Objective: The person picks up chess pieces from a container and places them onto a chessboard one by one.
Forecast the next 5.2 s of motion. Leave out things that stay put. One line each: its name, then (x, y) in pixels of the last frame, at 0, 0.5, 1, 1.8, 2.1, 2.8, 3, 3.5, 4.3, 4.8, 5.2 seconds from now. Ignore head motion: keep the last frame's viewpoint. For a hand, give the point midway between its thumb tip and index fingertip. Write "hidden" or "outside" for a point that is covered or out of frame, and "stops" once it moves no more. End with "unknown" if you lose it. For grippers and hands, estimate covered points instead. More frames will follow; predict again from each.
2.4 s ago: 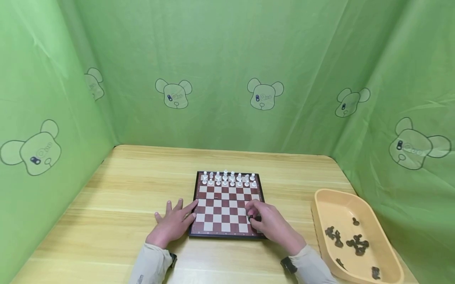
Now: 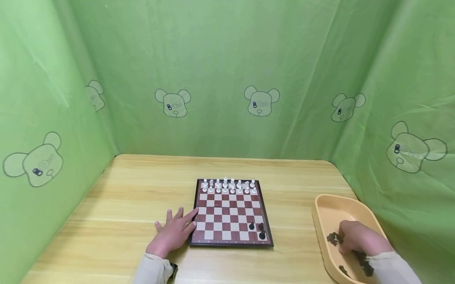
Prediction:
black king chess piece: hidden hidden (337, 228) (305, 198) (291, 191) (276, 188) (271, 189) (262, 191) (243, 199) (233, 203) (228, 207)

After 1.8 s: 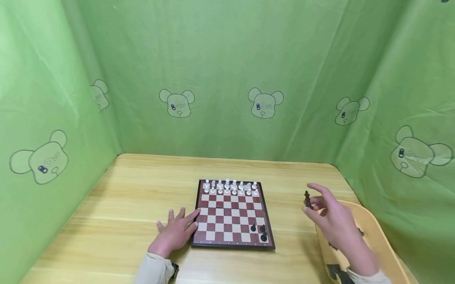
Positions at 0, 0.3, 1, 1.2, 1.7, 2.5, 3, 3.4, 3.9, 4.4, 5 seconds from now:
black king chess piece: (308, 200) (294, 193) (279, 190) (274, 190) (264, 193) (245, 200) (236, 205) (230, 208) (230, 208) (227, 215) (227, 219)
right hand: (315, 195) (301, 192) (288, 188) (285, 189) (274, 192) (256, 201) (246, 205) (241, 207) (242, 208) (237, 215) (236, 219)

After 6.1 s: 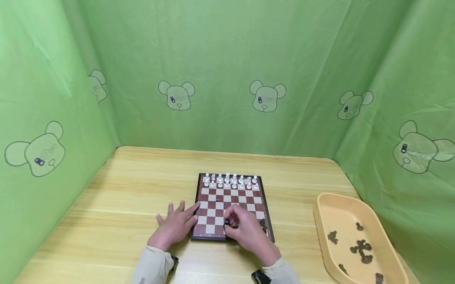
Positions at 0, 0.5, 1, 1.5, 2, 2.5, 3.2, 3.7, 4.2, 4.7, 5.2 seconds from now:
black pawn: (354, 249) (354, 249) (354, 249) (354, 249) (354, 249) (354, 249) (354, 249) (352, 245) (350, 241) (348, 237) (338, 218)
right hand: (237, 223) (238, 224) (238, 225) (238, 226) (240, 221) (286, 218) (351, 241) (351, 243) (359, 244) (349, 237) (340, 217)

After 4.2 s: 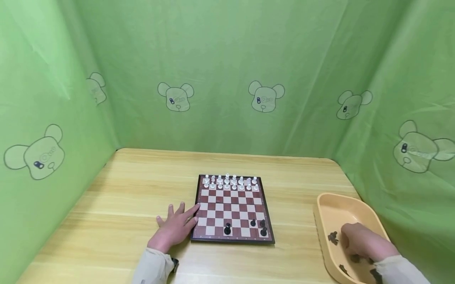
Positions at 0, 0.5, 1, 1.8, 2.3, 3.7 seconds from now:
black pawn: (350, 241) (348, 238) (338, 219) (302, 216) (295, 205) (259, 193)
right hand: (360, 245) (350, 238) (340, 218) (313, 214) (304, 206) (269, 192)

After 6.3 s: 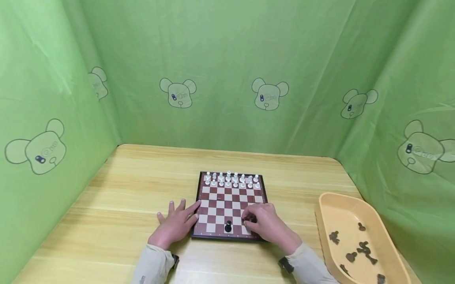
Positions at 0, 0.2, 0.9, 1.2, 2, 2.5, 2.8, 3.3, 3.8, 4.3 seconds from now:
black bishop chess piece: (351, 256) (351, 256) (351, 256) (351, 256) (351, 256) (354, 254) (357, 253) (352, 243) (348, 230) (339, 213)
right hand: (254, 219) (254, 219) (305, 209) (341, 213) (362, 238) (361, 245) (366, 248) (358, 240) (353, 227) (342, 209)

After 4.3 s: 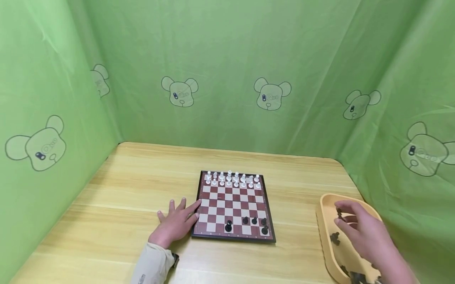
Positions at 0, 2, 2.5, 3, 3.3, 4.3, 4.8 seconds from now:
black bishop chess piece: (340, 215) (270, 202) (259, 206) (257, 207) (253, 211) (250, 221) (247, 226)
right hand: (343, 210) (281, 200) (270, 203) (268, 204) (263, 207) (259, 216) (257, 221)

